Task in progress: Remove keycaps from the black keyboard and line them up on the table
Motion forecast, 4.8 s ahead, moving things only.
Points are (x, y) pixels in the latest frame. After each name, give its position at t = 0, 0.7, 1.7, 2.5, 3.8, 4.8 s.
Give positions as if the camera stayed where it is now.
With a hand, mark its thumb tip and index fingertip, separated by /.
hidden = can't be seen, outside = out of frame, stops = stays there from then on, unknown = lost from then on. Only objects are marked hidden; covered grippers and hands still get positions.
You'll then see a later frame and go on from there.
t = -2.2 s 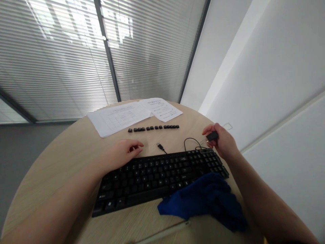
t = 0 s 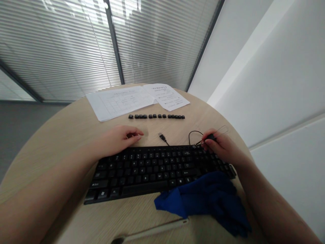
wire keycap puller with black handle: (211, 138) (214, 141) (199, 151) (215, 169) (209, 135) (210, 141)
left hand: (140, 138)/(143, 137) (141, 138)/(144, 136) (169, 159)/(166, 153) (174, 167)/(173, 161) (134, 121)/(141, 128) (135, 121)/(140, 132)
right hand: (204, 140)/(201, 141) (207, 145)/(204, 147) (192, 159)/(192, 150) (197, 170)/(215, 174) (208, 134)/(199, 133) (202, 148)/(202, 145)

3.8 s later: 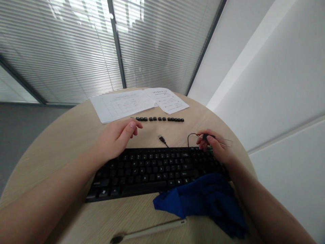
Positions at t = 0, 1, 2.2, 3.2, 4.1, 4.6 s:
wire keycap puller with black handle: (207, 137) (208, 143) (204, 142) (202, 141) (207, 143) (215, 139)
left hand: (135, 123)/(141, 130) (137, 123)/(140, 134) (145, 133)/(144, 141) (150, 151)/(150, 151) stops
right hand: (206, 136)/(197, 135) (201, 150)/(200, 147) (197, 142)/(196, 144) (195, 139)/(195, 147) (199, 138)/(198, 147) (206, 133)/(204, 143)

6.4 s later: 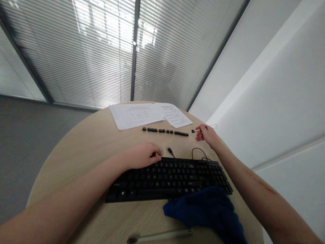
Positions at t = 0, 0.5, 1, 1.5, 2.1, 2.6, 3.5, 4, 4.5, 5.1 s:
wire keycap puller with black handle: (204, 128) (197, 157) (197, 162) (188, 167) (198, 136) (196, 134) (223, 152) (214, 157) (211, 157) (215, 155)
black keycap: (193, 131) (176, 155) (171, 152) (175, 161) (193, 136) (190, 134) (193, 134) stops
left hand: (160, 158)/(161, 158) (178, 159)/(179, 157) (172, 157)/(173, 153) (174, 166)/(181, 148) (165, 160)/(170, 158) (162, 165)/(171, 162) (165, 164)/(166, 159) (165, 165)/(165, 160) (165, 165)/(165, 161) (165, 165)/(170, 159)
right hand: (199, 124)/(197, 129) (189, 154)/(181, 158) (199, 154)/(186, 163) (177, 166)/(172, 161) (194, 138)/(192, 138) (191, 137)/(188, 136) (224, 141)/(213, 150) (213, 149)/(209, 159) (209, 149)/(207, 159) (207, 151)/(207, 158)

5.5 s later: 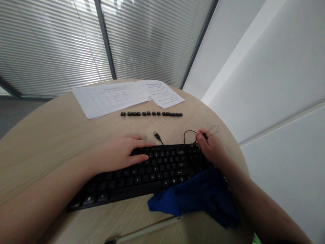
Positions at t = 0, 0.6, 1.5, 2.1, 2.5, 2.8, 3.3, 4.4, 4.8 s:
wire keycap puller with black handle: (204, 136) (201, 137) (206, 136) (202, 137) (199, 141) (204, 138) (216, 133) (187, 167) (180, 175)
black keycap: hidden hidden hidden hidden hidden (194, 147) (197, 140) (159, 156) (158, 155)
left hand: (148, 155)/(155, 147) (148, 155)/(155, 147) (147, 155)/(155, 147) (148, 155)/(155, 147) (147, 155)/(155, 147) (148, 155)/(155, 147) (148, 155)/(155, 147) (159, 166)/(164, 159) (157, 160)/(160, 155)
right hand: (196, 133)/(196, 140) (194, 134)/(193, 140) (198, 133)/(198, 141) (194, 134)/(195, 140) (193, 138)/(193, 141) (196, 135)/(196, 142) (209, 127)/(206, 135) (182, 169)/(173, 170) (184, 189)/(169, 181)

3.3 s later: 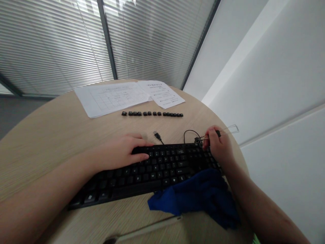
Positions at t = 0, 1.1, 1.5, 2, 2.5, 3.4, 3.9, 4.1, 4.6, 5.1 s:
wire keycap puller with black handle: (216, 134) (188, 166) (181, 174) (186, 189) (203, 127) (211, 130) (216, 132) (210, 136) (207, 138) (204, 136)
black keycap: (197, 140) (157, 159) (158, 156) (164, 171) (193, 125) (183, 114) stops
left hand: (148, 155)/(155, 147) (160, 165)/(164, 158) (158, 159)/(161, 155) (163, 177)/(166, 174) (152, 150)/(157, 145) (136, 140)/(137, 144) (138, 139)/(137, 144) (139, 143)/(139, 147) stops
right hand: (209, 127)/(206, 135) (182, 168)/(174, 169) (185, 187)/(170, 180) (175, 174)/(163, 164) (191, 129)/(188, 124) (183, 118)/(181, 113) (218, 118)/(209, 130) (209, 125)/(206, 138) (205, 127)/(204, 139) (199, 130)/(200, 140)

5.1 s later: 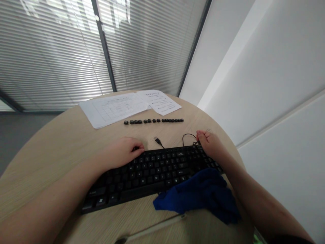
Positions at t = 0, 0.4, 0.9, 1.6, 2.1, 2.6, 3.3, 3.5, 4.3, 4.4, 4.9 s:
wire keycap puller with black handle: (201, 138) (203, 140) (207, 139) (216, 136) (210, 138) hidden hidden hidden hidden hidden hidden
black keycap: hidden hidden (196, 147) (199, 142) (199, 141) (198, 139) (199, 135) (195, 130) (189, 127) stops
right hand: (196, 133)/(198, 142) (195, 137)/(194, 142) (201, 133)/(200, 142) (210, 129)/(210, 138) (204, 136)/(200, 136) (197, 140)/(197, 143) (199, 132)/(198, 134) (194, 127)/(196, 132) (191, 124)/(189, 127) (189, 126)/(188, 126) (189, 128)/(186, 126)

